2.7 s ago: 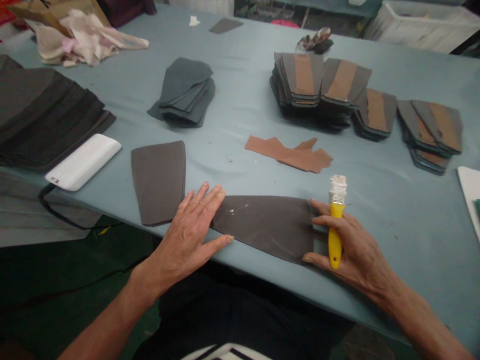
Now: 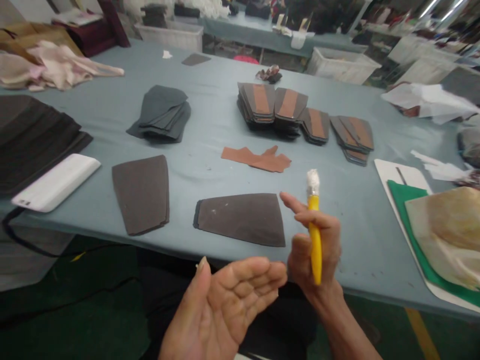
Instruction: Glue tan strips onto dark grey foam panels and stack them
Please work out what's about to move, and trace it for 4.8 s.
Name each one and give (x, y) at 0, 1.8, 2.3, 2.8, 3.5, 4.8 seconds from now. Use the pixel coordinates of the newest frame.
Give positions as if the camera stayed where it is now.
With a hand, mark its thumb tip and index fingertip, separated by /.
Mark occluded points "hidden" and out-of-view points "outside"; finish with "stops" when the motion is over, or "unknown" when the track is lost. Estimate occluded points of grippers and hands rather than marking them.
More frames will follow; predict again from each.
yellow-handled glue brush: (315, 225) (270, 236) hidden hidden (228, 203) (276, 184)
right hand: (294, 241)/(293, 226) (315, 322)/(261, 254) unknown

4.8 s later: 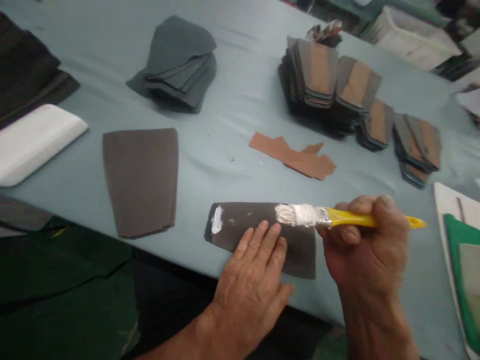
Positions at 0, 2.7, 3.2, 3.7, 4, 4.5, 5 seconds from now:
yellow-handled glue brush: (349, 217) (346, 132) (430, 65) (416, 202) (381, 274) (407, 221) hidden
tan strip: (290, 158) (307, 142) (354, 95) (307, 216) (292, 250) (282, 198) (266, 206)
bunch of tan strips: (301, 160) (303, 145) stops
right hand: (374, 193)/(351, 217) (329, 146)/(326, 150) (391, 79)/(392, 80) (359, 237)/(378, 255) (349, 299)/(343, 334) (345, 241)/(348, 259) (436, 158)/(411, 160)

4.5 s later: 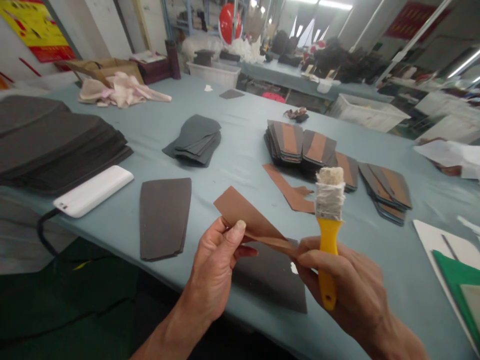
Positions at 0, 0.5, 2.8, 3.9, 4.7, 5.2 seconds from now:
yellow-handled glue brush: (329, 238) (343, 193) hidden (245, 232) stops
tan strip: (257, 224) (246, 228) hidden (244, 252) stops
left hand: (251, 222)/(249, 221) (222, 210)/(228, 205) (232, 298)/(237, 293) (231, 297)/(237, 293) (225, 293)/(233, 291) (222, 258)/(227, 248)
right hand: (301, 256)/(299, 265) (305, 201)/(314, 201) unknown

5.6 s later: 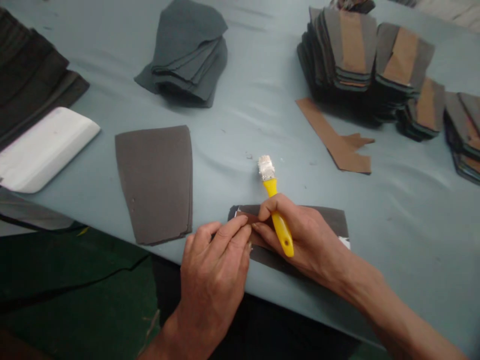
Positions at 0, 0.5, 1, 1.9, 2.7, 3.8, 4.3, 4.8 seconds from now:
yellow-handled glue brush: (275, 205) (270, 202) (356, 214) (376, 212) (371, 226) (359, 233) (381, 234) (320, 232)
left hand: (244, 241)/(251, 228) (248, 243)/(256, 223) (248, 243)/(255, 221) (243, 241)/(262, 219) (246, 240)/(259, 223) (246, 240)/(249, 221) (245, 241)/(247, 222) (254, 235)/(259, 218)
right hand: (255, 226)/(264, 225) (257, 227)/(259, 224) (337, 233)/(342, 233) (344, 224)/(350, 231) (355, 243)/(350, 250) (335, 245)/(334, 255) (352, 244)/(352, 250) (312, 244)/(304, 250)

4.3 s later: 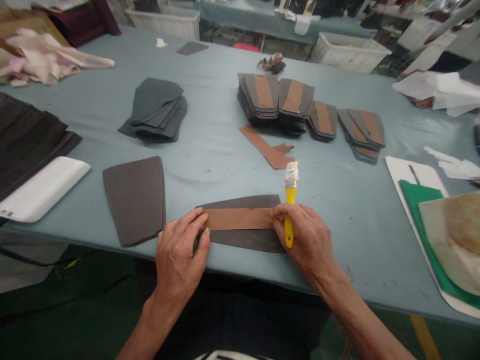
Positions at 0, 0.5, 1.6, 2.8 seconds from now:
yellow-handled glue brush: (290, 204) (255, 211) (319, 244) (300, 244)
left hand: (204, 228)/(207, 216) (211, 224)/(216, 212) (208, 215)/(210, 201) (233, 214)/(223, 210)
right hand: (278, 216)/(276, 219) (251, 221)/(246, 227) (291, 245)/(296, 246) (280, 247)/(282, 252)

